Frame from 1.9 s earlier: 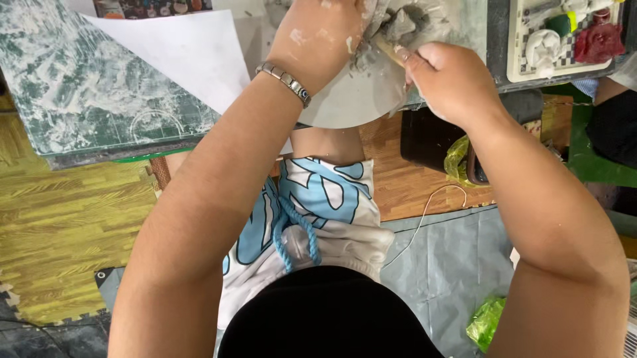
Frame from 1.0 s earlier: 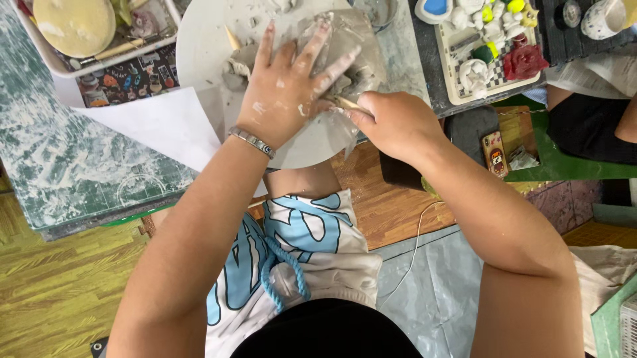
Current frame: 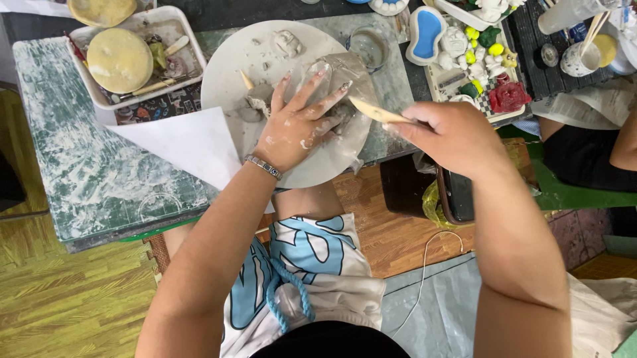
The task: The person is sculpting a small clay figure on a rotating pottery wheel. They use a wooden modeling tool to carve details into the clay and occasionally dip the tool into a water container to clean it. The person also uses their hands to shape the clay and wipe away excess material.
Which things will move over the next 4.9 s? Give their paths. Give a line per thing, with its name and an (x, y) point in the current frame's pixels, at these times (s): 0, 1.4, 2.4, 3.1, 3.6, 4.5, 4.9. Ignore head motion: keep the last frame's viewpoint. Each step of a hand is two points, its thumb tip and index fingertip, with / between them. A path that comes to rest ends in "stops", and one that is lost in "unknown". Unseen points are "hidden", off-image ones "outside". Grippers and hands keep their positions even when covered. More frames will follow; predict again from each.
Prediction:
flat wooden modeling knife: (383, 113) (259, 73) stops
bunch of gray clay scraps: (261, 103) (261, 103) (255, 126) (276, 125) (303, 129) outside outside
clay-smeared clear plastic sheet: (343, 89) (340, 90) (329, 85) (338, 99) stops
left hand: (330, 138)/(340, 121) (282, 159)/(234, 102) (273, 141)/(256, 110) (309, 159)/(286, 122) (303, 157)/(262, 103) (311, 149)/(285, 110) (311, 148)/(287, 107)
right hand: (390, 132)/(399, 127) (270, 134)/(261, 97) (322, 94)/(310, 75) (314, 112)/(284, 94) (319, 102)/(307, 98) outside outside

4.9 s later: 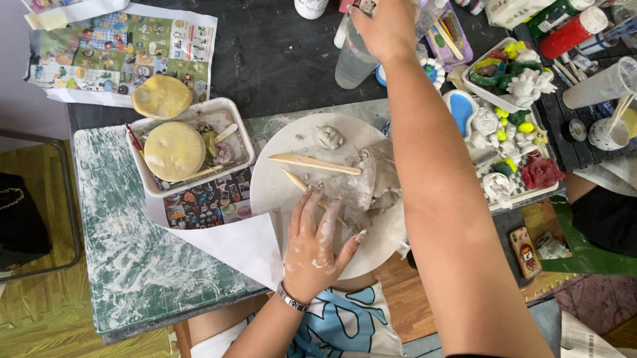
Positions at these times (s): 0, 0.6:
right hand: (350, 9)/outside (357, 7)/(363, 10)

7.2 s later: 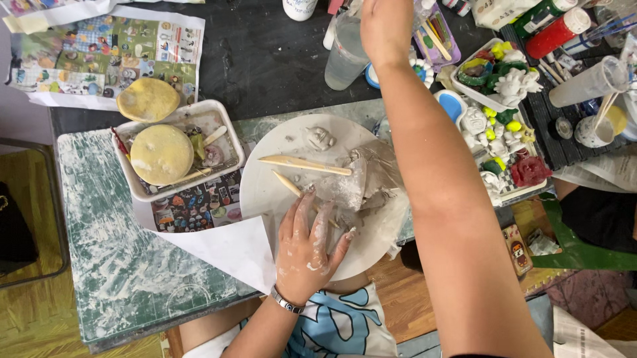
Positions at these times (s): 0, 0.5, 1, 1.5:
left hand: (348, 234)/(330, 201) (348, 234)/(327, 201) (348, 234)/(325, 201) (273, 210)/(264, 167)

